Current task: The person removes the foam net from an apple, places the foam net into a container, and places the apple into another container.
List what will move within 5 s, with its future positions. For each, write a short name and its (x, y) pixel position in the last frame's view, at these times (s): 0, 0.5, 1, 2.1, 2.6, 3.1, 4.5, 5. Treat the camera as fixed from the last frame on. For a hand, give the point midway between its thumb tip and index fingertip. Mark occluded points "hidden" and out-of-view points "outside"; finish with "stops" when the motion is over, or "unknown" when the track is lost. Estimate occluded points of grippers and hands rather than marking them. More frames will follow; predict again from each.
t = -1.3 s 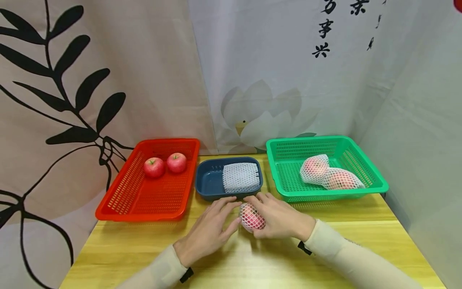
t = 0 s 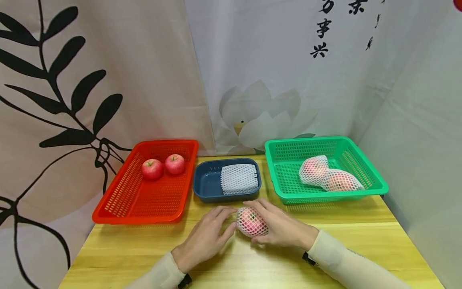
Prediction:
red apple: (252, 222) (251, 220) (250, 218) (248, 216) (246, 218) (244, 216) (233, 212) (233, 214)
white foam net: (252, 222) (251, 221) (249, 219) (251, 217) (253, 218) (254, 215) (247, 211) (250, 212)
left hand: (233, 216) (231, 217) (230, 216) (238, 216) (245, 217) (246, 215) (234, 210) (236, 212)
right hand: (244, 221) (245, 220) (244, 219) (243, 214) (242, 213) (243, 211) (240, 211) (244, 209)

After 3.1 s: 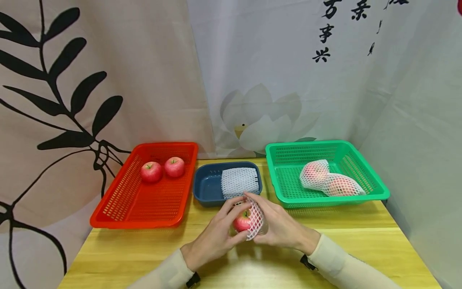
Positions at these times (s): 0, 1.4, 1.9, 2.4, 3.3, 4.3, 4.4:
red apple: (245, 220) (234, 215) (233, 217) (231, 213) stops
white foam net: (255, 219) (249, 214) (252, 216) (254, 215) (250, 184) (229, 161) (229, 163)
left hand: (247, 218) (235, 214) (237, 215) (234, 211) (231, 213) (233, 216) (233, 216)
right hand: (244, 215) (241, 214) (245, 213) (248, 207) (251, 176) (226, 155) (226, 156)

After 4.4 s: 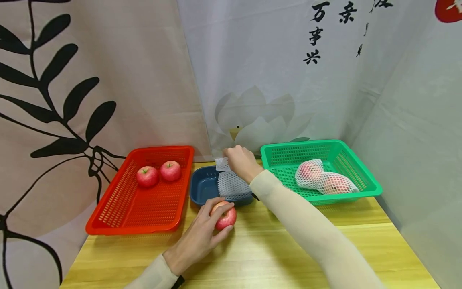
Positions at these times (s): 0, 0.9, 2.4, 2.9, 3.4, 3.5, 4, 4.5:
red apple: (224, 215) (226, 216) (197, 189) (183, 181) (171, 179) (167, 179) (157, 178) (149, 181)
white foam net: (225, 165) (230, 178) (234, 176) stops
left hand: (230, 217) (230, 216) (199, 187) (185, 177) (173, 174) (170, 173) (159, 175) (148, 180)
right hand: (222, 158) (225, 184) (231, 183) (240, 183) (251, 182) (252, 182) (263, 179) (273, 174)

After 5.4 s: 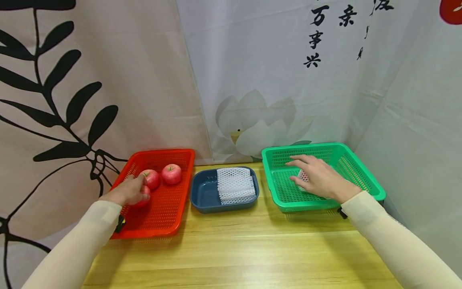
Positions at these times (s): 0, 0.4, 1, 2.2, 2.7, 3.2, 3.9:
left hand: (143, 189) (141, 189) (157, 182) (219, 189) (236, 192) (246, 193) (254, 192)
right hand: (284, 172) (290, 169) (293, 167) (296, 170) (298, 173) (299, 174) (299, 177)

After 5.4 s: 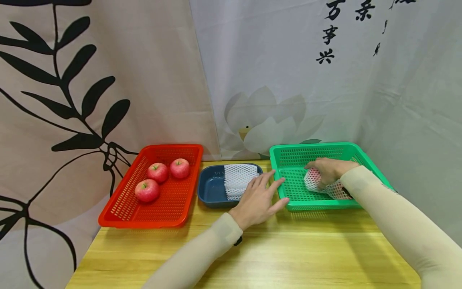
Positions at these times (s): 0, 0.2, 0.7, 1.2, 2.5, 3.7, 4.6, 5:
apple wrapped in white foam net: (315, 179) (315, 179) (315, 179) (315, 179) (310, 174) (302, 169) (298, 173) (299, 178)
right hand: (307, 179) (307, 180) (309, 179) (308, 180) (303, 174) (294, 168) (292, 172) (294, 176)

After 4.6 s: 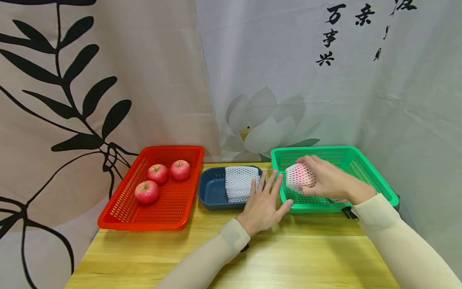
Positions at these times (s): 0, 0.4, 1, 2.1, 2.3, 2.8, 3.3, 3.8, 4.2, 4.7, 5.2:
apple wrapped in white foam net: (300, 177) (301, 182) (293, 192) (268, 219) (263, 225) (257, 230) (256, 228) (254, 230) (254, 231) (254, 230) (253, 224)
left hand: (282, 186) (280, 189) (271, 197) (246, 214) (240, 216) (235, 221) stops
right hand: (294, 176) (295, 180) (285, 190) (260, 216) (256, 222) (250, 228) (249, 225) (246, 227) (246, 230) (247, 229) (246, 224)

